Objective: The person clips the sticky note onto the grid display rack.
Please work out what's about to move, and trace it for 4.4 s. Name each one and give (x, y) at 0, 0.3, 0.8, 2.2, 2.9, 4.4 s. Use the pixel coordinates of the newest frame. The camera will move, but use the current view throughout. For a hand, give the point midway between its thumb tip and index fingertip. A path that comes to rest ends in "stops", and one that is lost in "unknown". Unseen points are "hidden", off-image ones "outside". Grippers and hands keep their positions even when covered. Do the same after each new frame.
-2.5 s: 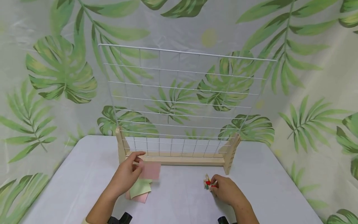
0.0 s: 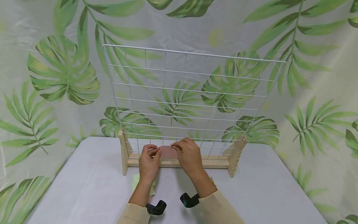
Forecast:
light green sticky note: (138, 182) (138, 182) (138, 182) (138, 182) (138, 182) (148, 188)
left hand: (162, 148) (162, 148) (162, 148) (158, 146) (148, 179) (139, 178)
right hand: (175, 145) (173, 145) (173, 143) (229, 169) (224, 174) (214, 183)

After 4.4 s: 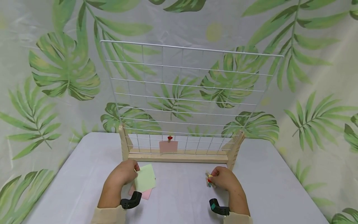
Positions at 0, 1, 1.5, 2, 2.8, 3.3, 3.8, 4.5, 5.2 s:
light green sticky note: (145, 180) (167, 167) (182, 155) (192, 146) (195, 142) (195, 142) (195, 141) stops
wooden clip with yellow heart: (210, 177) (214, 163) (216, 163) (216, 162) (204, 158) (200, 157) (199, 151) (197, 134) (197, 131)
left hand: (140, 173) (160, 164) (174, 158) (186, 152) (187, 149) stops
right hand: (213, 177) (217, 164) (218, 163) (220, 162) (207, 158) (203, 158) (203, 150) (200, 134) (199, 133)

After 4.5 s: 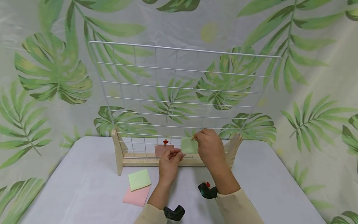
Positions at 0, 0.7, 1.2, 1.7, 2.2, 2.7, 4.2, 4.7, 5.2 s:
left hand: (183, 151) (184, 150) (183, 151) (181, 151) (178, 149) (170, 150) (134, 176) (134, 173) (135, 173)
right hand: (197, 138) (196, 136) (202, 145) (214, 164) (212, 175) (209, 180) (209, 183) stops

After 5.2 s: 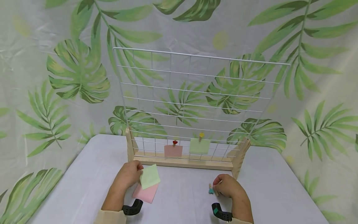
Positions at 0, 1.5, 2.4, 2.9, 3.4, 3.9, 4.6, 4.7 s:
light green sticky note: (149, 177) (162, 136) stops
wooden clip with red heart: (216, 185) (216, 185) (200, 172) (186, 164) (175, 138) (168, 127) (165, 125) (164, 125)
left hand: (145, 170) (155, 143) stops
right hand: (216, 186) (216, 185) (201, 168) (188, 161) (179, 138) (172, 126) (167, 124) (167, 124)

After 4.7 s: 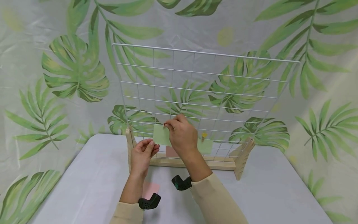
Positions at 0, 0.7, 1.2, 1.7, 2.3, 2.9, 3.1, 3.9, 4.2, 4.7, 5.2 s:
pink sticky note: (150, 190) (150, 190) (150, 190) (150, 190) (150, 190) (150, 190) (150, 190) (151, 193) (151, 192) (153, 189) (158, 185)
left hand: (157, 141) (157, 140) (155, 140) (154, 142) (155, 146) (159, 163) (157, 169) (151, 184) (151, 182) (154, 179) (159, 174)
right hand: (168, 124) (167, 124) (172, 125) (184, 136) (209, 164) (220, 191) stops

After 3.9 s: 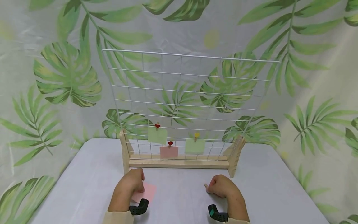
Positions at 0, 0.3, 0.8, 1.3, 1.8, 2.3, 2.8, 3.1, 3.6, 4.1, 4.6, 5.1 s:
pink sticky note: (145, 193) (145, 192) (147, 189) (152, 185) (158, 178) (167, 167) (170, 158) (174, 155) (180, 154) (182, 157) (181, 156) (183, 151)
left hand: (146, 185) (146, 183) (149, 180) (153, 175) (158, 169) (165, 163) (166, 158) (169, 158) (174, 159) (176, 154) (173, 150) (175, 149)

